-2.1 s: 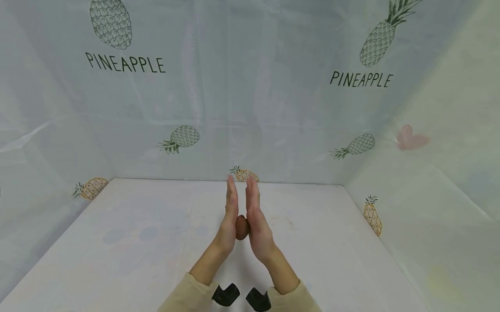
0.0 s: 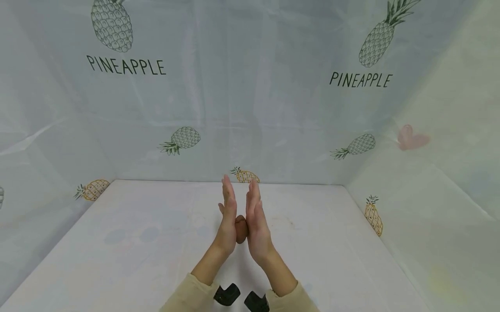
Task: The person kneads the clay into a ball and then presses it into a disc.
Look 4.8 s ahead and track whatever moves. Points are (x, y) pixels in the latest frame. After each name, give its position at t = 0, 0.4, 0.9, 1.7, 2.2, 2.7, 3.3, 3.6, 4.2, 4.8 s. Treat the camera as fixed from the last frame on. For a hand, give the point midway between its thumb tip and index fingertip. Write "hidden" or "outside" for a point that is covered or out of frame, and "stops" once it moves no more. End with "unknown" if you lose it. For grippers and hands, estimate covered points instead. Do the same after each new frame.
brown clay ball: (241, 230) (250, 231) (260, 231) (248, 232) (244, 231) (254, 231) (251, 231) (237, 230) (236, 229) (251, 231)
left hand: (226, 188) (241, 192) (252, 199) (232, 193) (227, 190) (242, 196) (233, 192) (214, 184) (215, 185) (237, 194)
right hand: (259, 190) (268, 186) (285, 181) (266, 188) (268, 187) (280, 183) (270, 188) (260, 192) (260, 190) (272, 184)

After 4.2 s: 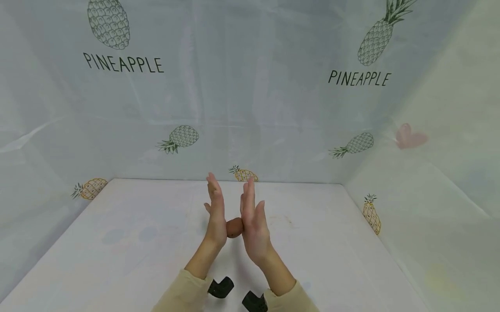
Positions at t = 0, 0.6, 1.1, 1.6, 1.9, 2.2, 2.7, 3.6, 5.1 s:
brown clay ball: (234, 228) (249, 230) (250, 230) (243, 231) (237, 231) (236, 231) (244, 231) (246, 232) (249, 232)
left hand: (213, 184) (235, 192) (236, 191) (227, 186) (218, 183) (219, 182) (231, 188) (234, 190) (236, 193)
right hand: (258, 189) (271, 183) (272, 183) (258, 188) (250, 191) (249, 191) (261, 187) (262, 188) (267, 185)

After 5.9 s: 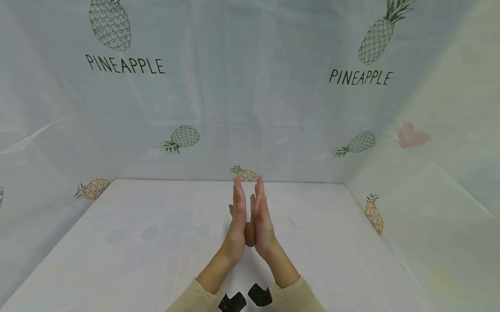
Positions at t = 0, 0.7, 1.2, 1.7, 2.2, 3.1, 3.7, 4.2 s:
left hand: (237, 191) (224, 186) (235, 192) (243, 194) (234, 189) (222, 186) (234, 191) (237, 192)
right hand: (263, 187) (256, 190) (267, 184) (273, 183) (261, 187) (256, 189) (262, 186) (262, 186)

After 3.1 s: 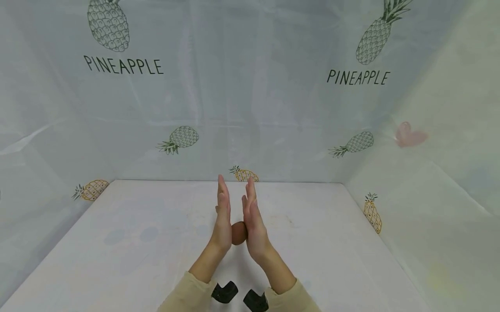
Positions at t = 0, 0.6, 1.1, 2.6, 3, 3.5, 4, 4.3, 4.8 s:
brown clay ball: (239, 233) (246, 234) (247, 234) (247, 236) (250, 235) (244, 235) (241, 235) (248, 235) (250, 235)
left hand: (220, 186) (233, 191) (236, 192) (233, 190) (237, 192) (225, 187) (224, 187) (234, 191) (235, 190)
right hand: (254, 189) (261, 186) (261, 186) (263, 185) (267, 184) (260, 189) (257, 189) (267, 185) (268, 185)

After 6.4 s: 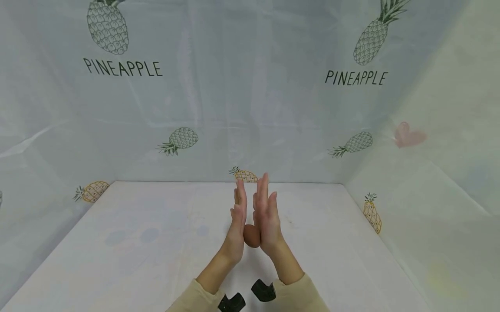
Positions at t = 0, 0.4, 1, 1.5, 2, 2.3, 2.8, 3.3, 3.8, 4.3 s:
brown clay ball: (252, 236) (240, 236) (244, 233) (255, 235) (245, 236) (240, 234) (244, 233) (245, 236) (238, 235) (232, 235)
left hand: (237, 193) (222, 187) (225, 189) (240, 195) (229, 190) (219, 187) (226, 190) (228, 190) (217, 184) (207, 181)
right hand: (271, 183) (255, 190) (267, 183) (280, 180) (264, 187) (260, 187) (264, 185) (262, 186) (253, 189) (248, 192)

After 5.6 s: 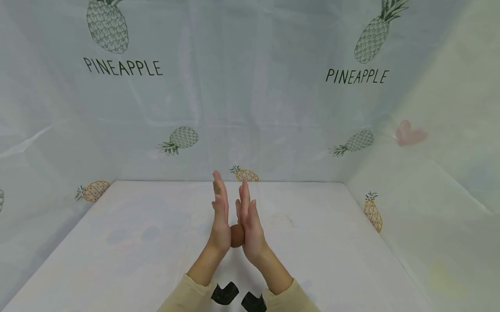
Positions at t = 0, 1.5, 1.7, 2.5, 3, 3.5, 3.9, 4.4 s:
brown clay ball: (237, 236) (244, 235) (239, 235) (251, 234) (254, 234) (242, 236) (238, 234) (246, 233)
left hand: (216, 184) (228, 189) (221, 186) (238, 192) (242, 194) (224, 188) (217, 185) (231, 191)
right hand: (251, 190) (259, 187) (253, 190) (271, 182) (277, 181) (258, 188) (254, 187) (267, 183)

